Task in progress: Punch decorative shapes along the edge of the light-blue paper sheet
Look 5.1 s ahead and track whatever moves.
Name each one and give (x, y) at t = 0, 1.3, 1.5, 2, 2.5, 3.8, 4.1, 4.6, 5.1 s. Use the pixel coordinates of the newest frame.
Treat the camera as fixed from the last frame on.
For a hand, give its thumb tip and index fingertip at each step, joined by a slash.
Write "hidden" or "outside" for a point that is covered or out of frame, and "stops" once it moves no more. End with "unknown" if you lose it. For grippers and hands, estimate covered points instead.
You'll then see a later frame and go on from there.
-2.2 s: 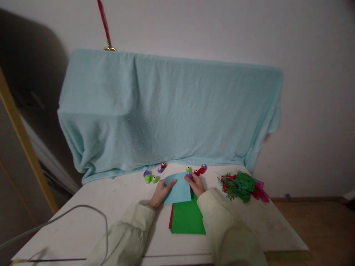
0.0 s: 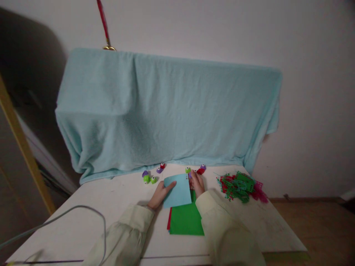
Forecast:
light-blue paper sheet: (177, 190) (174, 186) (172, 183) (171, 182) (170, 182) (175, 187) stops
purple craft punch: (190, 176) (199, 172) (197, 175) (191, 182) hidden hidden hidden hidden hidden
red craft punch: (196, 172) (196, 172) (196, 172) (196, 172) (195, 173) (189, 174) stops
left hand: (175, 182)/(176, 183) (171, 179)/(171, 179) (169, 177)/(169, 176) (166, 175)/(166, 173) (166, 175)/(166, 173) (173, 180)/(172, 183) stops
right hand: (192, 172)/(189, 176) (203, 169)/(194, 173) (193, 172)/(194, 173) (185, 181)/(185, 179) (194, 177)/(194, 168) (189, 175)/(189, 170) stops

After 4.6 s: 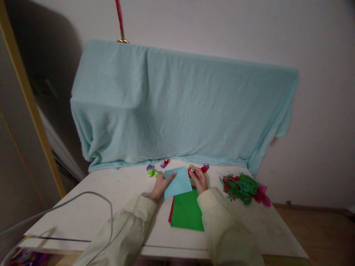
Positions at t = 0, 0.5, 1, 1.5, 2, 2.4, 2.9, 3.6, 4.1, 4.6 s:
right hand: (192, 172)/(192, 168) (191, 173)/(191, 168) (189, 174)/(189, 167) (188, 176)/(188, 169) (187, 177)/(187, 169) (185, 177)/(186, 170) (186, 178)/(187, 170) (185, 179)/(186, 174) stops

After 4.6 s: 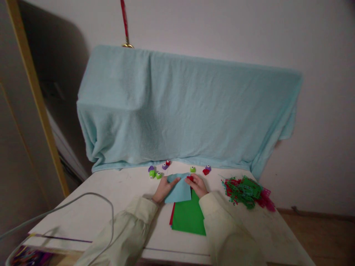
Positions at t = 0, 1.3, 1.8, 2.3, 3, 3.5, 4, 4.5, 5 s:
left hand: (179, 178)/(178, 184) (179, 178)/(179, 181) (180, 178)/(179, 180) (179, 178)/(179, 179) (178, 177)/(177, 179) (177, 176)/(176, 178) stops
right hand: (186, 181)/(188, 177) (186, 181)/(187, 177) (187, 179)/(189, 175) (187, 180)/(189, 175) (195, 174)/(194, 171) (193, 173)/(192, 173) (192, 175)/(191, 172) (193, 174)/(191, 172) (189, 177)/(189, 174)

